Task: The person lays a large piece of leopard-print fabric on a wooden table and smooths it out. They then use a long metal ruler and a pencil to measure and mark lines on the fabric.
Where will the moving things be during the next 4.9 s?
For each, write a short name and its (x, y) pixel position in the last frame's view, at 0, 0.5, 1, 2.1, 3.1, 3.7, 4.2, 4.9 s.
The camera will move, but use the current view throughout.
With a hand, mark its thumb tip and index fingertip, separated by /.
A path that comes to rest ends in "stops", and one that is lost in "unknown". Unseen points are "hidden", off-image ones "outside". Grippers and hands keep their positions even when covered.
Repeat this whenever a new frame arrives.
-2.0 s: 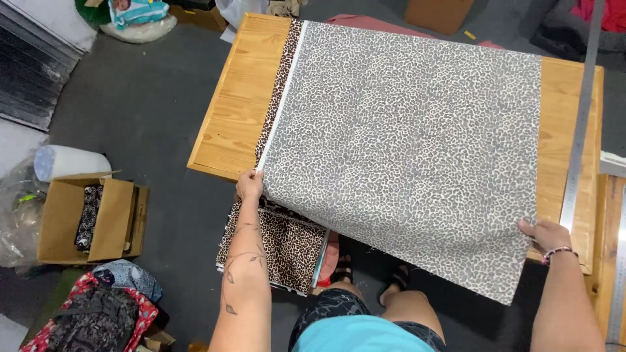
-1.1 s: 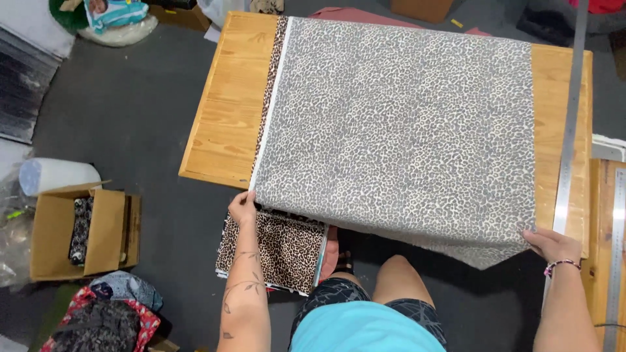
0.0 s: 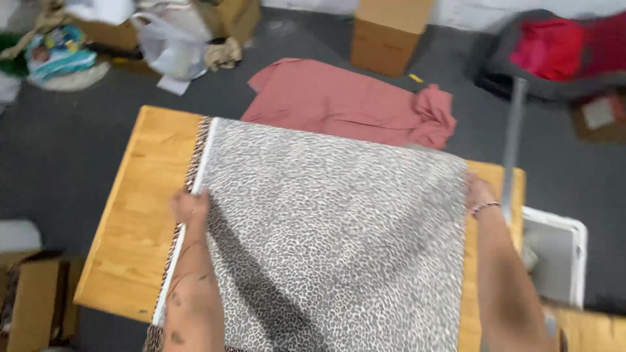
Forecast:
large leopard-print fabric: (328, 249) (334, 219) (339, 214) (344, 214) (342, 220) (340, 225) (335, 230) (337, 232)
left hand: (206, 189)/(185, 193) (216, 125)/(206, 132) (211, 125)/(208, 132) (215, 119)/(210, 120) (209, 138)/(205, 140) (213, 120)/(212, 124) (212, 131)/(210, 129) (207, 156)/(204, 154)
right hand: (469, 173)/(465, 186) (460, 155)/(465, 162) (468, 149)/(464, 160) (486, 156)/(488, 168) (486, 162)/(488, 177) (477, 162)/(483, 172) (474, 166)/(477, 168) (466, 188)/(468, 203)

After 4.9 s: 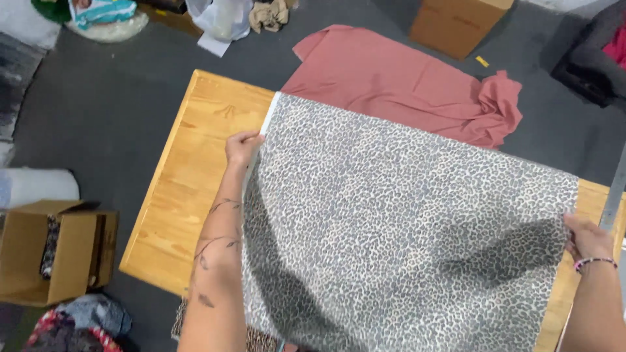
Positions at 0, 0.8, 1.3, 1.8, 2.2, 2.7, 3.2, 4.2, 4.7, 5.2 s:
large leopard-print fabric: (401, 240) (397, 233) (392, 232) (387, 233) (385, 239) (396, 236) (362, 225) stops
left hand: (264, 138)/(260, 134) (218, 270)/(215, 268) (198, 312)/(194, 305) (196, 313)/(200, 309) (197, 320)/(195, 312) (203, 316)/(203, 303) (319, 325)/(304, 302) (359, 314)/(352, 295) (491, 322)/(516, 318) (525, 286)/(553, 284)
right hand: (563, 211)/(565, 229) (535, 334)/(534, 340) outside outside outside outside outside outside (471, 326)/(498, 321) (512, 285)/(543, 283)

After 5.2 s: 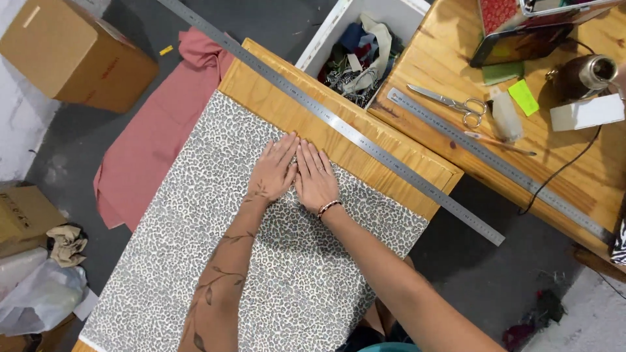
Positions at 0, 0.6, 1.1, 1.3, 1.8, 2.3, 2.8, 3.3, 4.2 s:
large leopard-print fabric: (245, 254) (245, 254) (245, 254) (237, 249) (244, 259) (229, 257) (235, 273) (235, 273) (268, 272)
left hand: (297, 164)/(299, 138) (294, 164)/(303, 138) (320, 177)/(314, 148) (345, 248)/(324, 220) (261, 268)/(235, 257) (274, 189)/(268, 174) (335, 178)/(302, 140) (314, 251)/(283, 237) outside
right hand: (295, 173)/(297, 146) (358, 209)/(369, 180) (388, 231)/(402, 205) (366, 261)/(367, 229) (305, 244)/(301, 206) (273, 213)/(274, 178) (342, 222)/(360, 185) (390, 234)/(406, 199) (403, 165)/(413, 158)

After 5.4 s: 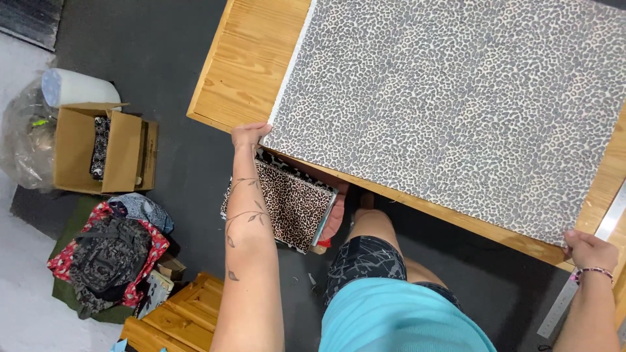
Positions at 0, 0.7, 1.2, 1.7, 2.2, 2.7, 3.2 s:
large leopard-print fabric: (445, 98) (448, 103) (450, 99) (446, 94) (462, 85) (472, 71) (457, 67)
left hand: (272, 126)/(265, 124) (272, 127)/(263, 122) (270, 127)/(272, 113) (340, 120)/(317, 101) (342, 121)/(319, 104) (366, 96)/(346, 80) (358, 148)/(394, 124)
right hand: (565, 229)/(567, 233) (581, 212)/(588, 216) (562, 213)/(585, 218) (567, 212)/(582, 215) (571, 202)/(588, 212) (559, 184)/(588, 199) (567, 158)/(608, 153)

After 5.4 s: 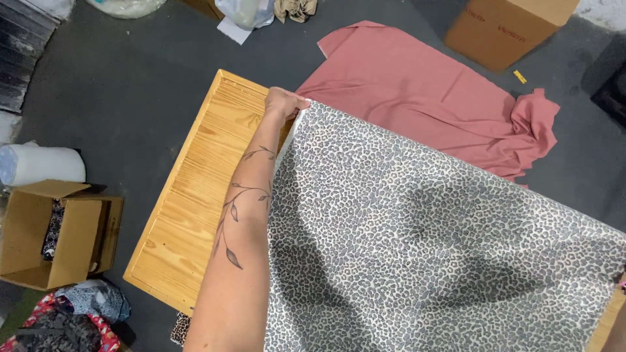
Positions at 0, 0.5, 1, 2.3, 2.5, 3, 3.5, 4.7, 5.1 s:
large leopard-print fabric: (416, 259) (401, 265) stops
left hand: (308, 103)/(303, 98) (399, 167)/(407, 137) (377, 147)/(349, 113) (610, 282)/(615, 250) (610, 306)/outside (524, 259)/(543, 227) (321, 231)/(298, 207) (258, 321)/(211, 309) outside/(213, 312)

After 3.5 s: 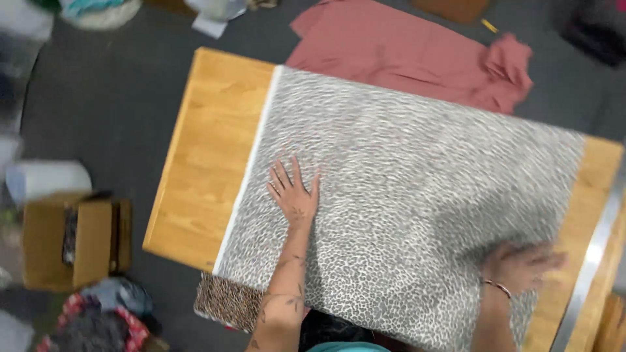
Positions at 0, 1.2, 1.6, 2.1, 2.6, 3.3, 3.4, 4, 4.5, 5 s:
left hand: (317, 177)/(292, 158) (273, 268)/(228, 261) (285, 293)/(231, 263) (282, 299)/(234, 262) (346, 273)/(337, 253) (568, 258)/(607, 212) (571, 258)/(613, 202) (590, 313)/(611, 274) outside (461, 309)/(481, 303)
right hand: (513, 245)/(554, 246) (366, 301)/(384, 271) (456, 349)/(501, 343) (480, 351)/outside outside (525, 250)/(564, 255) (521, 265)/(560, 271) outside outside outside

